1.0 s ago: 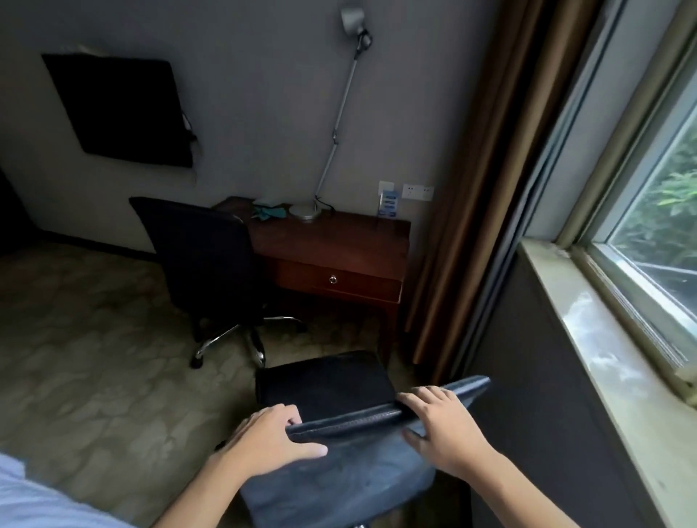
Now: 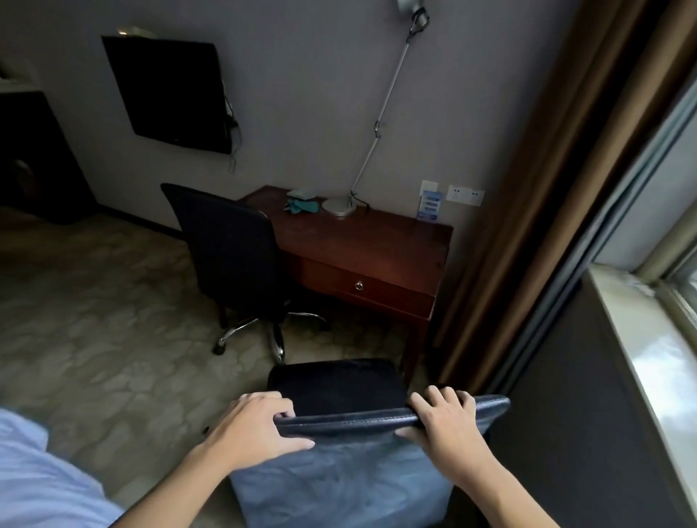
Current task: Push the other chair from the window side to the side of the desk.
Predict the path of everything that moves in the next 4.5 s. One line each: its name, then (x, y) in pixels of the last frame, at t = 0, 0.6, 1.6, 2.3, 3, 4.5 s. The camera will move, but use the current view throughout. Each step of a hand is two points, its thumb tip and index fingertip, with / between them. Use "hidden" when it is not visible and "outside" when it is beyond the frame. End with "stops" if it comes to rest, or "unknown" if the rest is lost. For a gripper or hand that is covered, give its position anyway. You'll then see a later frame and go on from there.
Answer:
black leather office chair: (348, 452) (314, 428) (269, 376) (272, 385) (309, 334) (307, 269)
left hand: (313, 441)/(287, 425) (276, 418)/(262, 396) (251, 367)/(242, 351) (240, 361)/(236, 347) (290, 317)/(286, 303) (292, 251)/(289, 242)
right hand: (395, 432)/(414, 418) (339, 418)/(358, 397) (300, 370)/(320, 356) (304, 381)/(308, 369) (345, 325)/(354, 318) (323, 263)/(332, 261)

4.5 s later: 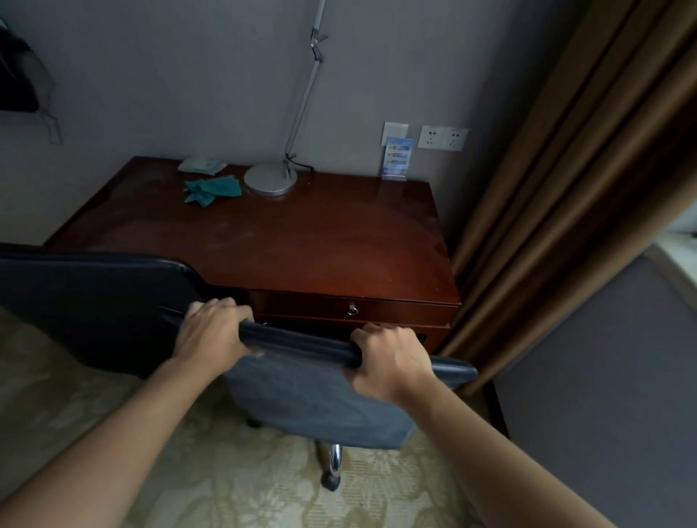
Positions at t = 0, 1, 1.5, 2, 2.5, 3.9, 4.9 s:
black leather office chair: (318, 386) (322, 327) (338, 370) (366, 405) (361, 354) (325, 321) (337, 315)
left hand: (268, 347)/(255, 329) (294, 289)/(280, 269) (302, 337)/(282, 320) (331, 377)/(306, 353) (326, 337)/(306, 314) (292, 295)/(269, 281) (309, 304)/(289, 285)
right hand: (349, 369)/(359, 354) (368, 297)/(384, 288) (380, 345)/(388, 326) (400, 375)/(417, 340) (393, 318)/(425, 303) (349, 291)/(386, 287) (370, 286)/(401, 277)

